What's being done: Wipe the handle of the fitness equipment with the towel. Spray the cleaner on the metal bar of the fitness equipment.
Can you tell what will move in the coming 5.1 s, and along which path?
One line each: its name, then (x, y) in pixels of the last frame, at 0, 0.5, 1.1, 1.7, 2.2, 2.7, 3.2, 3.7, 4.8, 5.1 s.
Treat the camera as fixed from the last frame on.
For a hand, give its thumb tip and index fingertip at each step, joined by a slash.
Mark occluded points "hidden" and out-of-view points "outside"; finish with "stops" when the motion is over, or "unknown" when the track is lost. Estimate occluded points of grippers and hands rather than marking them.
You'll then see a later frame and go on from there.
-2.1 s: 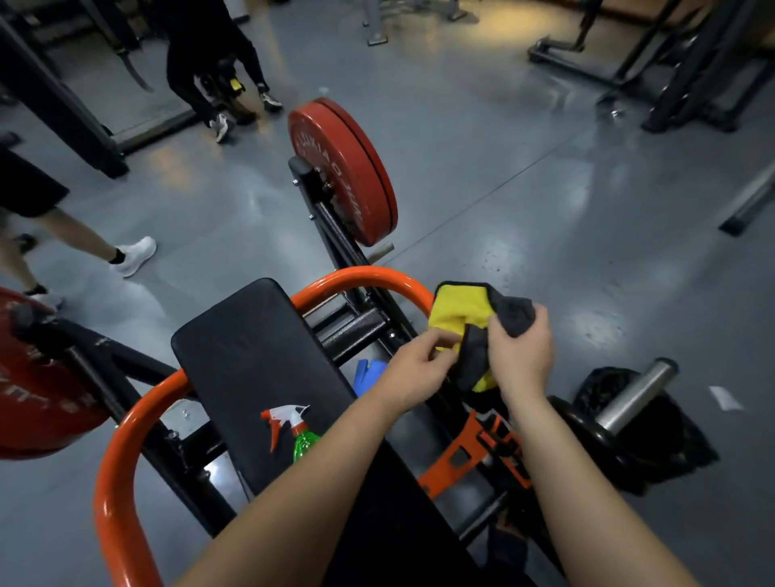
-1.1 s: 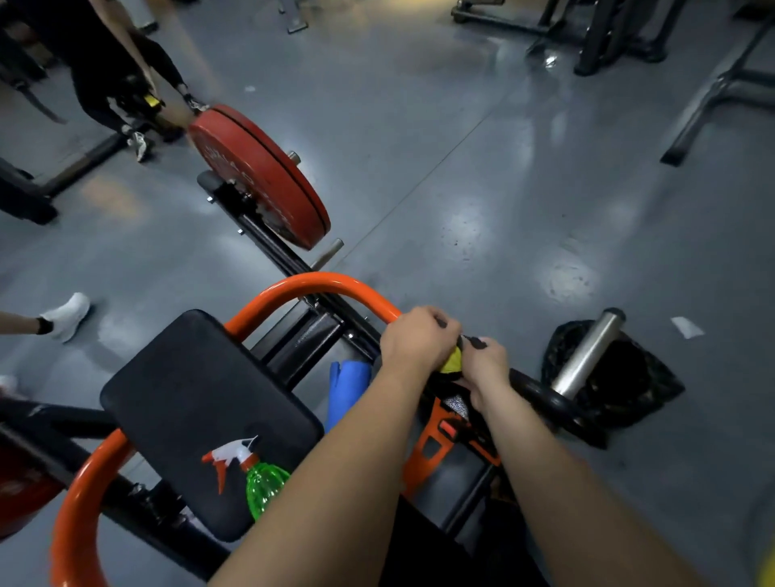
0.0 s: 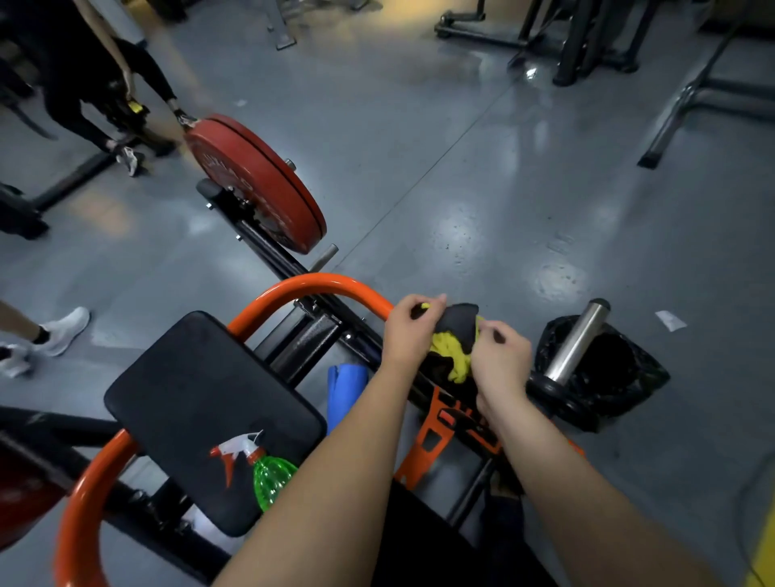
yellow and dark grey towel: (453, 339) (402, 316) (417, 360) (406, 302) (419, 321) (425, 342) (262, 500) outside (278, 535) (326, 483)
green spray bottle: (269, 476) (269, 476) (269, 476) (269, 476) (269, 476) (269, 476) (264, 477) (259, 478) (318, 391) (370, 356)
left hand: (444, 297)/(439, 313) (370, 304)/(395, 319) (429, 296)/(442, 298) (419, 313)/(424, 302) (446, 314)/(440, 297) (412, 288)/(417, 300) (184, 415)/(225, 413) outside (241, 502)/(237, 515) (285, 431)/(295, 447)
right hand: (484, 333)/(468, 334) (392, 322)/(407, 312) (421, 312)/(417, 316) (413, 322)/(411, 317) (425, 336)/(421, 324) (412, 318)/(413, 308) (227, 476)/(223, 432) (171, 534)/(178, 557) (278, 452)/(292, 402) (325, 394)/(351, 347)

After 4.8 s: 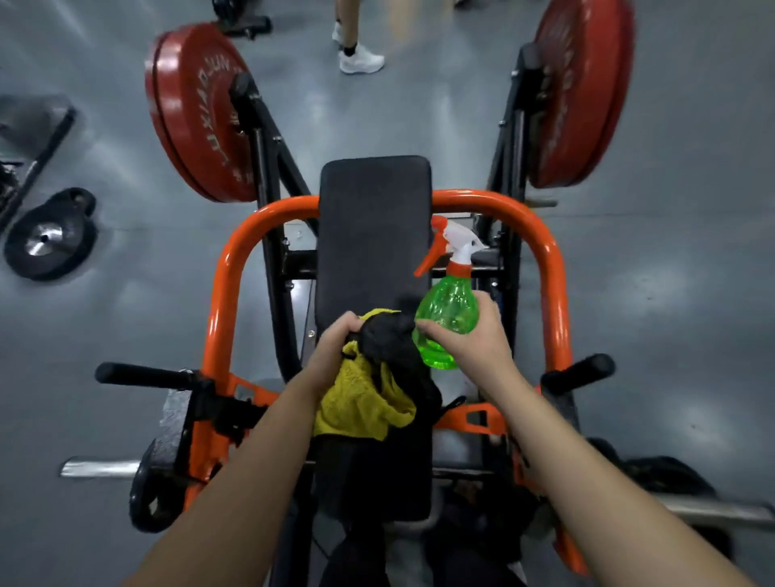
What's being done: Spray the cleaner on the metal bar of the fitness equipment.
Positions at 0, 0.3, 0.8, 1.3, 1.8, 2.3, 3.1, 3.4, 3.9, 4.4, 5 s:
yellow and dark grey towel: (373, 378) (436, 389) (541, 477) (609, 485) (638, 449) outside outside outside outside outside outside
green spray bottle: (448, 305) (523, 332) (713, 525) outside (756, 586) outside outside outside outside (715, 551) (599, 450)
left hand: (366, 331)/(367, 341) (443, 327)/(441, 345) (596, 419)/(631, 444) (626, 416)/(657, 454) (638, 376)/(659, 410) (729, 544)/(761, 577) outside outside outside outside (518, 538)/(548, 528)
right hand: (413, 327)/(448, 304) (508, 340)/(544, 320) (757, 522)/outside outside outside outside outside outside outside (732, 535)/(703, 518) (595, 428)/(578, 399)

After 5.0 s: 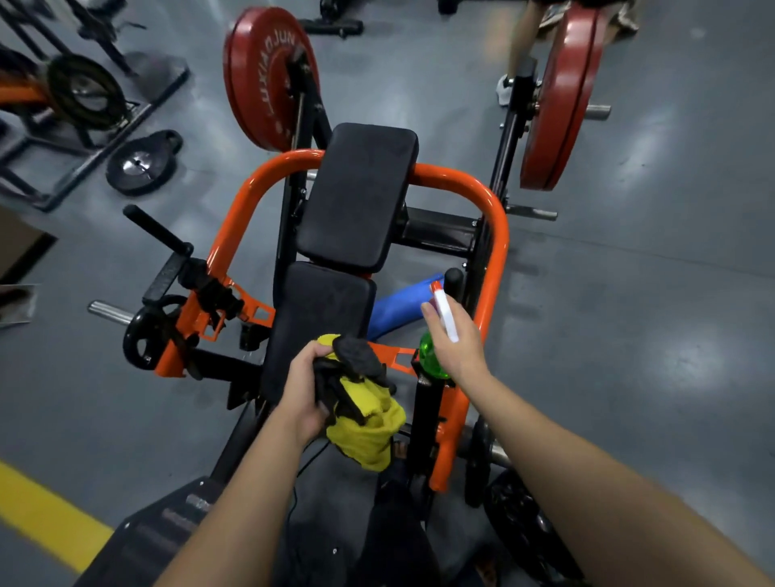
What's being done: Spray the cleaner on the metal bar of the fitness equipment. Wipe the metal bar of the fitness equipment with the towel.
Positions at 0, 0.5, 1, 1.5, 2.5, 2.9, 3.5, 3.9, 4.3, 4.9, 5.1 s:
yellow and dark grey towel: (358, 402) (381, 388) (457, 476) (496, 500) (540, 458) (546, 472) (528, 452) (524, 482) (524, 458) (576, 496) (573, 483)
left hand: (333, 350)/(359, 355) (367, 345)/(390, 352) (464, 424)/(477, 442) (486, 434)/(485, 455) (499, 412)/(486, 391) stops
right hand: (424, 308)/(430, 296) (418, 352)/(455, 320) (459, 469)/(458, 444) (509, 494)/(506, 480) (522, 483)/(529, 435) (502, 464)/(506, 432) (512, 496)/(519, 440) (510, 479)/(518, 465) (516, 477)/(521, 449) (564, 483)/(570, 488) (574, 465)/(575, 469)

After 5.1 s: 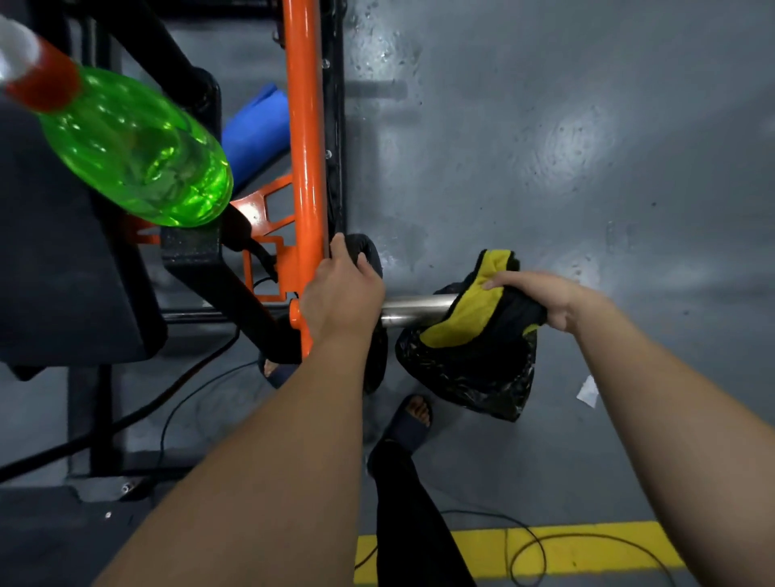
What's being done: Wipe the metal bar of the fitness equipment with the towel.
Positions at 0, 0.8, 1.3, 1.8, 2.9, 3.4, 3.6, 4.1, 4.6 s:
yellow and dark grey towel: (484, 312) (500, 327) (526, 307) (480, 312) (453, 320) (455, 321) (442, 328) (425, 317) (531, 318)
right hand: (483, 291)/(485, 294) (531, 324)/(520, 320) (533, 303)/(550, 277) (440, 267)/(472, 270) (411, 296)/(434, 310) (408, 340)/(429, 316) (405, 334)/(426, 348) (419, 339)/(433, 295) (524, 262)/(505, 282)

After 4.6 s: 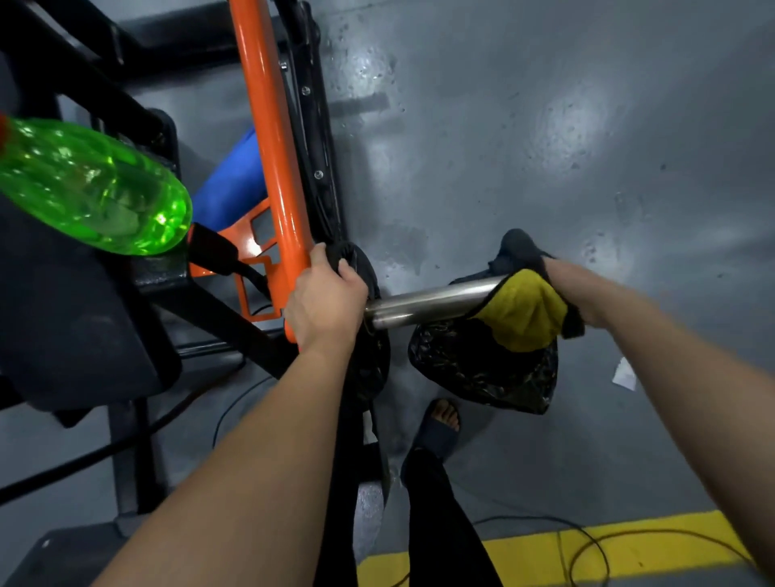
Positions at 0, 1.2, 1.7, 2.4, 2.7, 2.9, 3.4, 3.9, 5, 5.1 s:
yellow and dark grey towel: (527, 299) (543, 295) (466, 293) (463, 275) (487, 313) (463, 287) (431, 303) (423, 314) (375, 252) (351, 283)
left hand: (340, 261)/(322, 243) (343, 259)/(322, 241) (321, 243)/(332, 247) (328, 255)/(318, 242) stops
right hand: (509, 243)/(495, 267) (579, 281)/(557, 277) (371, 281)/(395, 277) (424, 265)/(454, 259) (440, 302)/(448, 306) (400, 274)/(430, 271) (403, 330)/(424, 333) (453, 323)/(431, 312) (379, 250)/(391, 256) (358, 258)/(366, 264)

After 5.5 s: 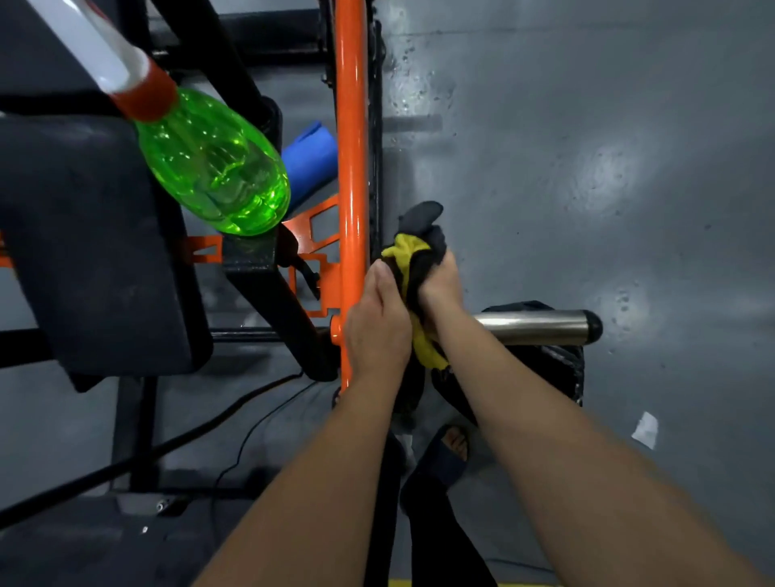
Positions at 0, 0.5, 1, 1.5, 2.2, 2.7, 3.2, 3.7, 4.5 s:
yellow and dark grey towel: (415, 266) (419, 275) (422, 277) (422, 283) (424, 288) (425, 291) (422, 288) (424, 294) (426, 299)
left hand: (379, 266)/(383, 261) (399, 274)/(387, 266) (392, 276)/(388, 310) (390, 256)/(385, 259) (391, 310)/(370, 283) (385, 277)/(377, 291) (403, 258)/(389, 241) (396, 300)/(382, 268) (390, 315)/(388, 294)
right hand: (412, 237)/(412, 251) (420, 271)/(425, 267) (420, 271)/(424, 269) (419, 281)/(430, 279) (424, 292)/(433, 277) (426, 262)/(435, 273) (425, 275)/(432, 266) (422, 273)/(429, 269) (428, 264)/(436, 277)

